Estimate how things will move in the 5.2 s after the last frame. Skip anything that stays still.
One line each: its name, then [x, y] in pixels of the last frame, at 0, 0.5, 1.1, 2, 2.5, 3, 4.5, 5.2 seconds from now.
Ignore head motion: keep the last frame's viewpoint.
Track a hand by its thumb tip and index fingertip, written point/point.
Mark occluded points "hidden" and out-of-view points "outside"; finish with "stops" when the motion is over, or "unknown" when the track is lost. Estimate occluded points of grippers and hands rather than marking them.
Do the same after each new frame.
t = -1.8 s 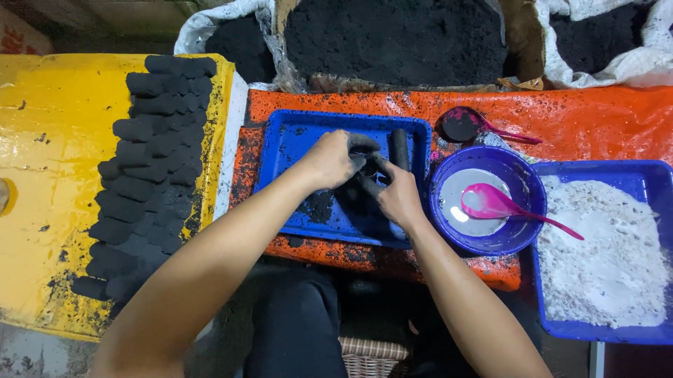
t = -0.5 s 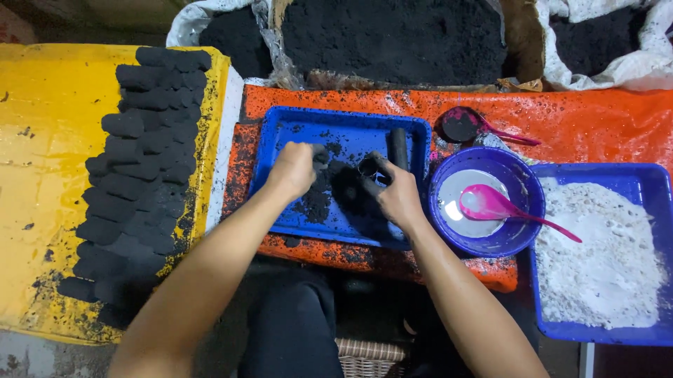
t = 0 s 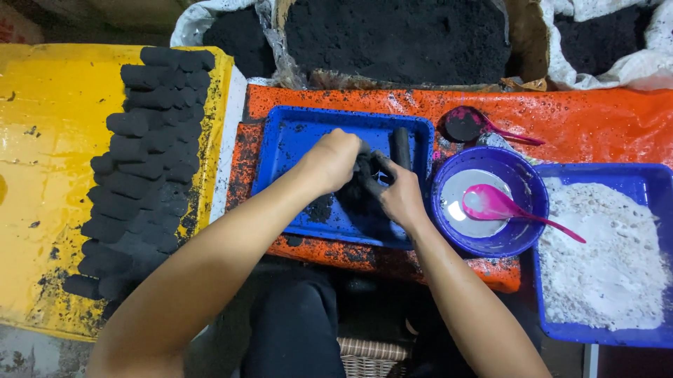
left hand: [347, 165]/[354, 159] [349, 160]/[350, 163] [355, 163]/[364, 158] [340, 219]/[330, 167] [325, 190]/[329, 176] [331, 162]/[335, 156] [369, 161]/[375, 146] [347, 161]/[362, 142]

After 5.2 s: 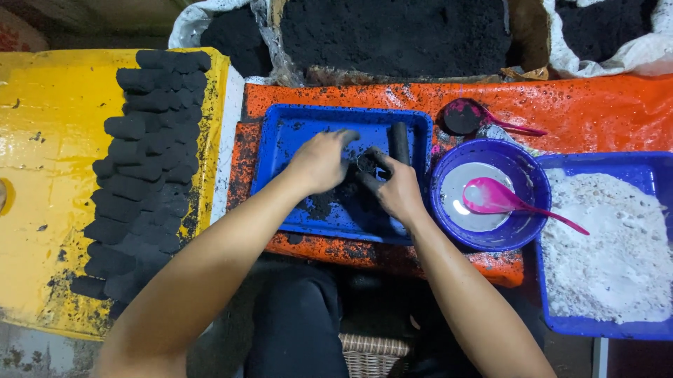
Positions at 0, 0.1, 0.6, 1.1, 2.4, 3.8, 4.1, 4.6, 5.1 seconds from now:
left hand: [343, 161]/[358, 141] [328, 193]/[337, 152] [315, 208]/[320, 163] [321, 187]/[327, 178] [359, 159]/[371, 141] [320, 185]/[325, 171] [303, 187]/[312, 176] [307, 188]/[318, 173] [345, 163]/[343, 157]

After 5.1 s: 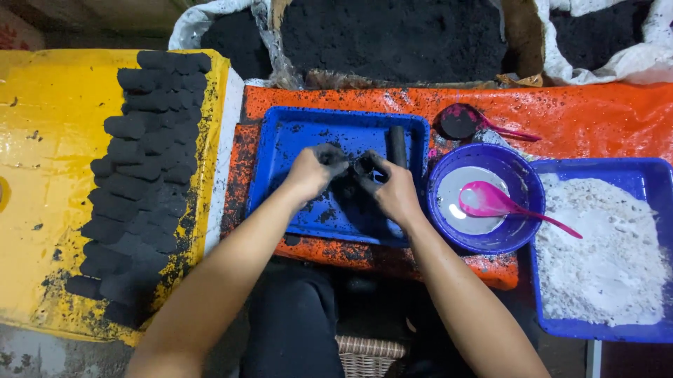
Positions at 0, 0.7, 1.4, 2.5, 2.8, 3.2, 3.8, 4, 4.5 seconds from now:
left hand: [345, 163]/[343, 157] [370, 160]/[372, 152] [332, 201]/[340, 166] [311, 200]/[324, 184] [319, 198]/[327, 179] [315, 173]/[319, 168] [367, 157]/[369, 147] [368, 159]/[371, 149] [369, 160]/[363, 140]

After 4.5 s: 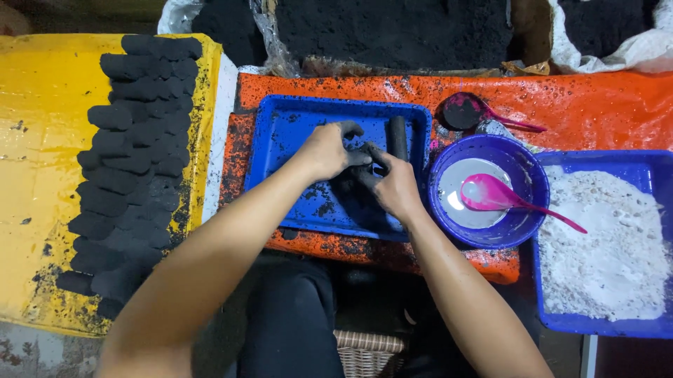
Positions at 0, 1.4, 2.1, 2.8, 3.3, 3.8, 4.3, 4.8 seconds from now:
short black pipe mold: [363, 166] [363, 167] [351, 170] [356, 174] [348, 179] [348, 179] hidden hidden
black plunger rod: [397, 142] [397, 142] [397, 149] [394, 140] [369, 156] [360, 162] [357, 137] [362, 147]
left hand: [367, 154]/[361, 132] [355, 181]/[364, 163] [349, 177]/[352, 173] [343, 183]/[349, 187] [349, 188]/[345, 194] [353, 188]/[350, 187] [389, 168]/[371, 131] [392, 178]/[376, 145]
right hand: [359, 168]/[365, 151] [349, 174]/[358, 153] [397, 188]/[398, 186] [397, 154]/[403, 128] [376, 164]/[369, 138] [356, 175]/[354, 155] [332, 140]/[343, 144] [334, 140]/[353, 160]

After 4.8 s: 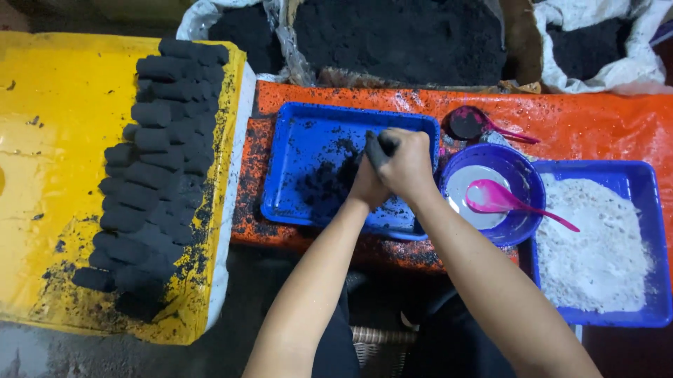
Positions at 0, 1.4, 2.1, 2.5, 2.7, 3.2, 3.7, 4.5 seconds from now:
black plunger rod: [385, 149] [384, 161] [383, 156] [362, 161] [350, 167] [375, 170] [391, 158] [381, 152]
left hand: [413, 177]/[396, 147] [392, 176]/[380, 155] [399, 177]/[388, 160] [395, 180]/[386, 164] [399, 210]/[389, 194] [389, 184]/[381, 173] [393, 178]/[386, 169] [403, 180]/[397, 175]
right hand: [366, 140]/[383, 159] [368, 137]/[373, 160] [376, 143]/[379, 163] [355, 151]/[360, 166] [342, 162]/[346, 173] [372, 157]/[372, 171] [388, 139]/[384, 155] [376, 141]/[375, 158]

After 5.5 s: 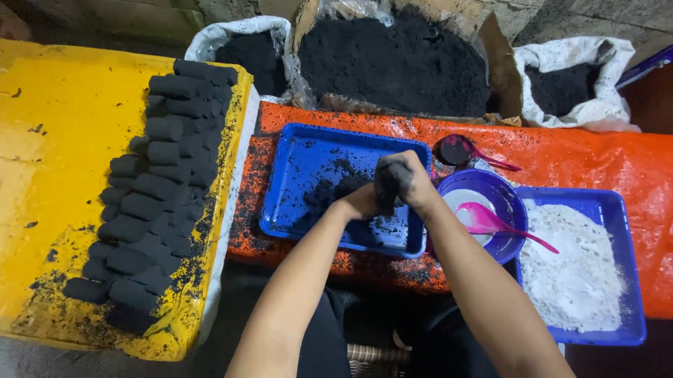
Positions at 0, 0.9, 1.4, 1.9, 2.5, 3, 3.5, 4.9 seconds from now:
black plunger rod: [388, 183] [390, 181] [391, 183] [393, 180] [397, 182] [404, 185] [390, 180] [390, 172]
left hand: [396, 202]/[394, 203] [398, 197]/[394, 187] [402, 204]/[397, 187] [409, 196]/[405, 187] [411, 184]/[409, 182] [395, 203]/[389, 203] unknown
right hand: [382, 167]/[373, 177] [386, 166]/[379, 180] [392, 164]/[385, 177] [391, 164]/[384, 181] [393, 163]/[387, 177] [402, 166]/[392, 178] [380, 165]/[376, 171] [393, 172]/[385, 174]

